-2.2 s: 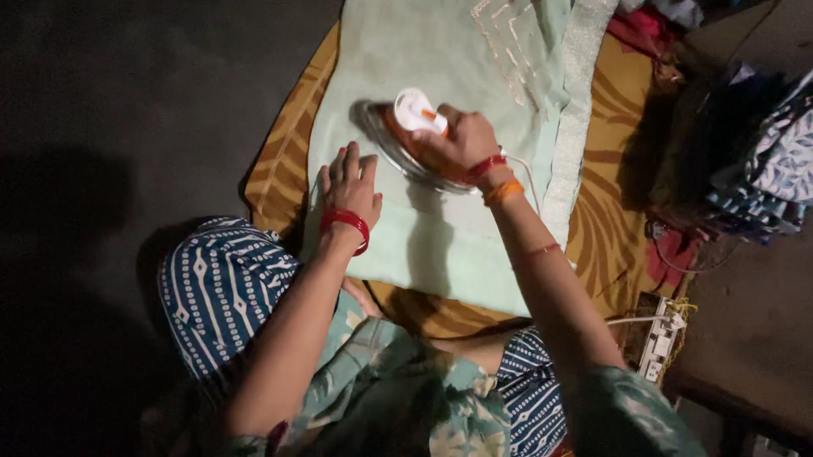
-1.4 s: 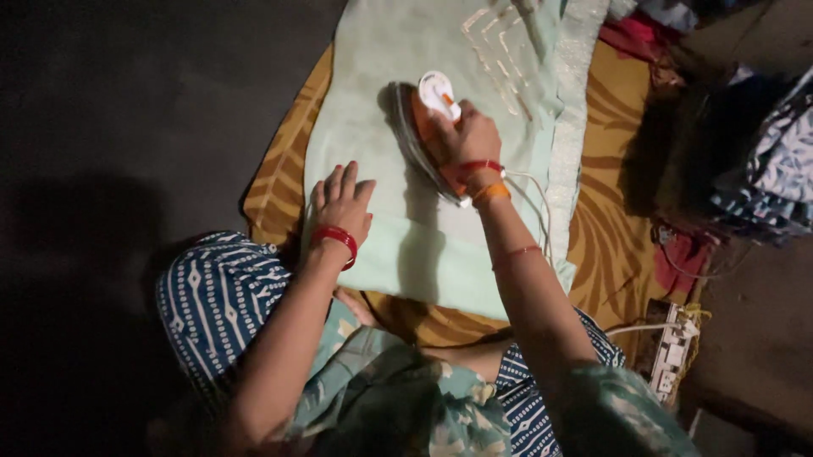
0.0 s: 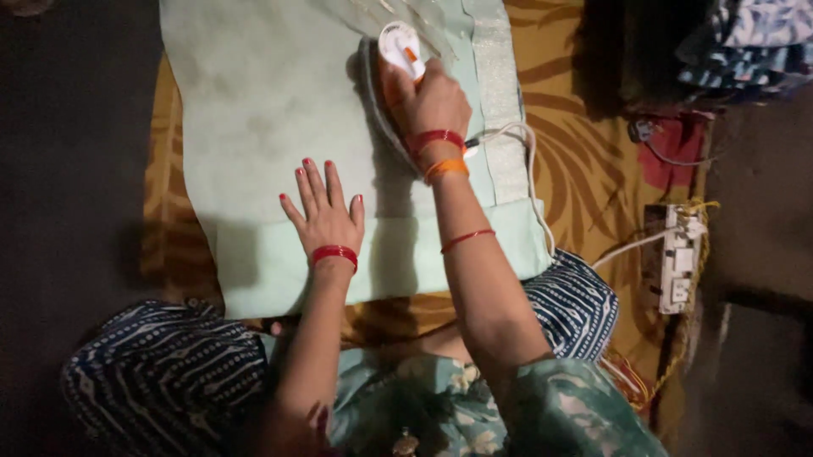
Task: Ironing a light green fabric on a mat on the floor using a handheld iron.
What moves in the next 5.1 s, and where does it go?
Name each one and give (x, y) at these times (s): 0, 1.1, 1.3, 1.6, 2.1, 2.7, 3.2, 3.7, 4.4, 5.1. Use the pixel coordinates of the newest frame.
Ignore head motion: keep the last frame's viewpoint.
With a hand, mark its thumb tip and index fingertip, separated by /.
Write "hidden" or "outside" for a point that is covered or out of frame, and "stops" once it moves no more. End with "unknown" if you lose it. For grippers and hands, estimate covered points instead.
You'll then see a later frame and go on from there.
orange and white electric iron: (404, 95) (446, 97) (447, 52) (453, 59) (481, 118) (487, 45) (631, 145) (641, 108) (615, 149) (635, 155)
light green fabric with silver border: (349, 140) (349, 140) (349, 140) (349, 140) (349, 140) (349, 140) (349, 140) (349, 140) (349, 140) (334, 104)
left hand: (358, 199)/(327, 163) (356, 199)/(326, 164) (356, 199)/(329, 165) (356, 196)/(329, 162) (351, 196)/(332, 159) (354, 194)/(335, 160) (357, 196)/(338, 161) (342, 199)/(326, 162) stops
right hand: (394, 73)/(420, 86) (430, 71)/(455, 81) (435, 28)/(459, 36) (437, 23)/(462, 29) (457, 102)/(483, 97) (425, 60)/(444, 34) (593, 152)/(614, 133) (613, 140)/(632, 133) (589, 167)/(605, 157) outside

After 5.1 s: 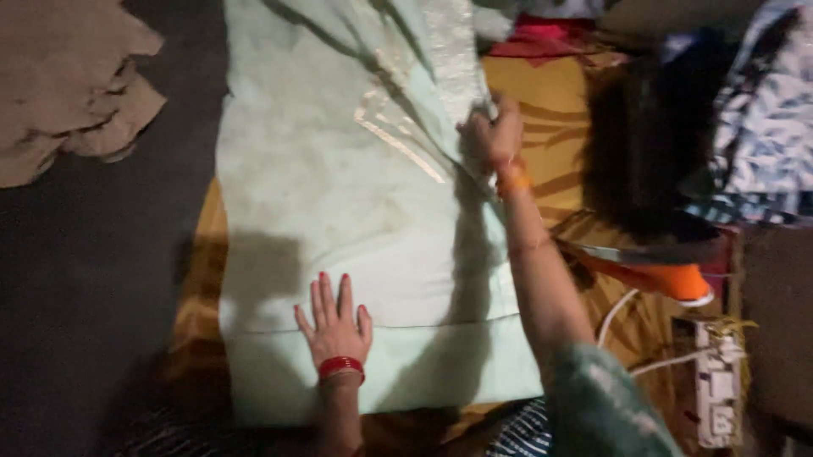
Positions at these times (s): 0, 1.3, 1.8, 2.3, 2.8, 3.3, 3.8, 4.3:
light green fabric with silver border: (362, 216) (363, 239) (386, 248) (381, 233) (380, 261) (374, 257) (380, 275) (370, 275)
left hand: (359, 308)/(342, 275) (360, 316)/(343, 285) (342, 325)/(349, 310) (372, 383)/(390, 345) (376, 423)/(376, 399) (278, 238)/(281, 234) (259, 167)/(236, 155) (188, 180)/(193, 176)
right hand: (477, 117)/(487, 96) (498, 304)/(496, 293) (516, 293)/(529, 269) (498, 347)/(484, 332) (495, 404)/(497, 390) (473, 275)/(472, 266) (484, 137)/(505, 121) (515, 133)/(528, 121)

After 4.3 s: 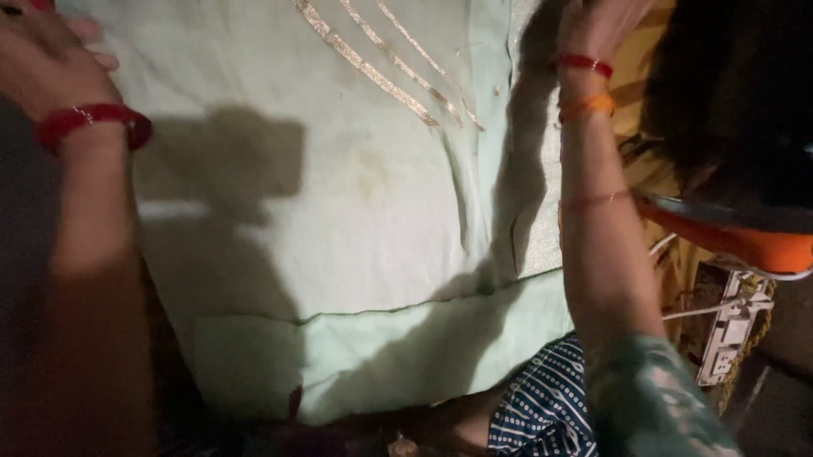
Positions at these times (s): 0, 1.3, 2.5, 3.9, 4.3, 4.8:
orange and white electric iron: (727, 235) (727, 235) (727, 235) (675, 209) (441, 261) (338, 200)
light green fabric with silver border: (349, 190) (321, 135) stops
left hand: (42, 19)/(55, 13) (273, 146)/(239, 92) (289, 266)/(261, 216) (437, 234)/(430, 192) (277, 245)/(235, 208) (258, 252)/(209, 211)
right hand: outside (489, 164)/(538, 117) (552, 221)/(596, 197) (688, 202)/(706, 197) (422, 247)/(435, 237) (297, 199)/(338, 174)

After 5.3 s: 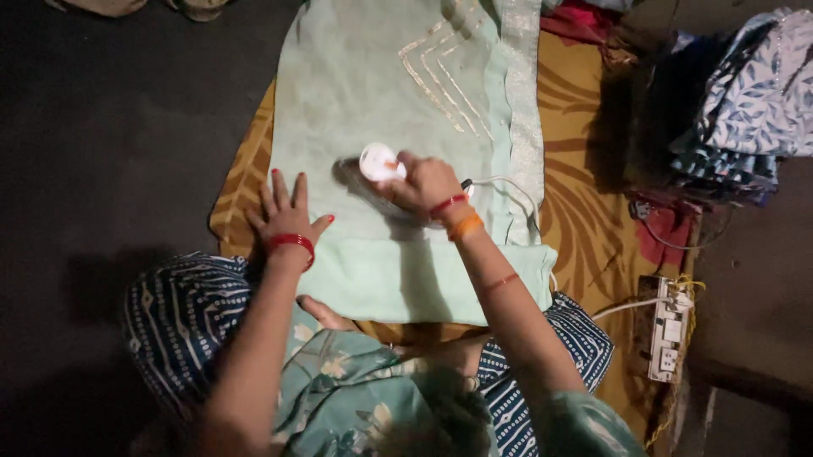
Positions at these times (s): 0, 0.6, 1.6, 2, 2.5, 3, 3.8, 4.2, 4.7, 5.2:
orange and white electric iron: (400, 187) (398, 131) (445, 131) (440, 145) (451, 177) (457, 190) (451, 180) (453, 183) (459, 190) (480, 181)
light green fabric with silver border: (409, 159) (409, 159) (409, 159) (409, 159) (424, 160) (423, 152) (438, 163) (418, 161) stops
left hand: (333, 217)/(300, 173) (334, 224)/(301, 178) (349, 200)/(340, 169) (444, 128)/(431, 111) (441, 179)/(430, 139) (446, 192)/(444, 150) (429, 185)/(441, 140) (430, 183)/(446, 141) (447, 187)/(449, 153) (461, 174)/(477, 145)
right hand: (382, 183)/(400, 164) (386, 110)/(414, 104) (448, 122)/(462, 122) (524, 234)/(532, 228) (531, 228)/(533, 219) (532, 223)/(532, 219) (525, 228)/(504, 226) (522, 213)/(525, 217) (486, 205)/(501, 186) (488, 213)/(513, 186)

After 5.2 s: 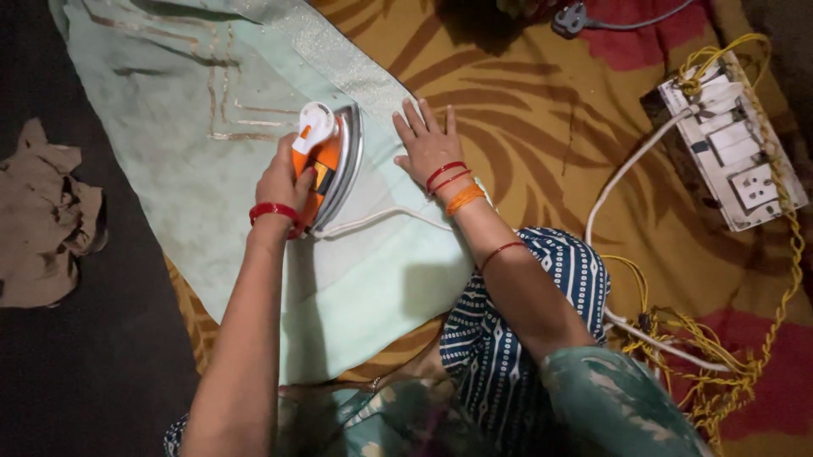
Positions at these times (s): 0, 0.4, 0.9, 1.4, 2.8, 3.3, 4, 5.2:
orange and white electric iron: (324, 165) (350, 177) (347, 167) (357, 140) (344, 100) (342, 68) (406, 48) (371, 7)
left hand: (312, 172)/(296, 136) (336, 181)/(325, 149) (337, 178)/(317, 151) (345, 144)/(328, 116) (311, 229)/(280, 219) (311, 233)/(284, 224) (310, 233)/(283, 225) (314, 228)/(288, 220)
right hand: (396, 162)/(395, 113) (397, 158)/(402, 107) (408, 157)/(396, 122) (426, 148)/(419, 148) (333, 114)/(343, 107) (322, 32)/(328, 27) (391, 29)/outside outside

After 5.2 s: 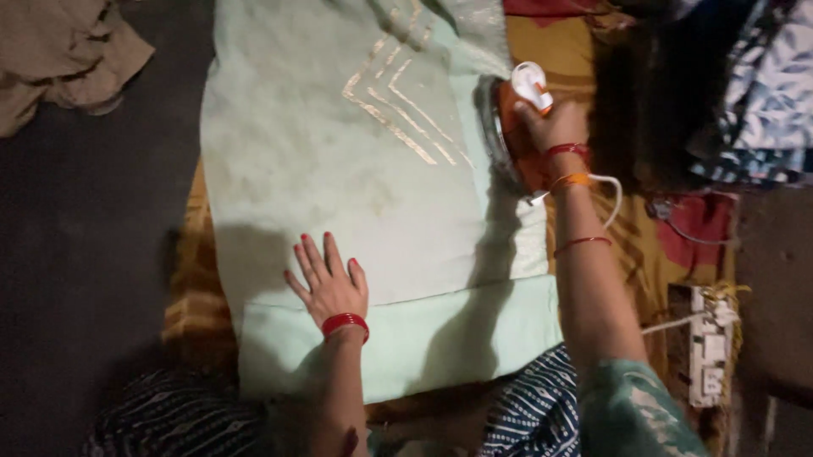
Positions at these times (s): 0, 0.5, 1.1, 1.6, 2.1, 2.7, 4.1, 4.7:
orange and white electric iron: (523, 133) (518, 155) (504, 133) (445, 168) (419, 131) (398, 162) (364, 188) (338, 227)
left hand: (350, 261)/(324, 235) (354, 264)/(327, 238) (355, 261)/(330, 235) (353, 260)/(328, 233) (354, 259)/(329, 233) (355, 257)/(328, 230) (284, 266)/(253, 225) (280, 256)/(258, 234)
right hand: (515, 109)/(540, 106) (511, 141)/(530, 137) (495, 116)/(514, 109) (435, 168)/(458, 149) (405, 112)/(431, 102) (380, 158)/(401, 136) (339, 166)/(367, 152) (314, 216)/(349, 202)

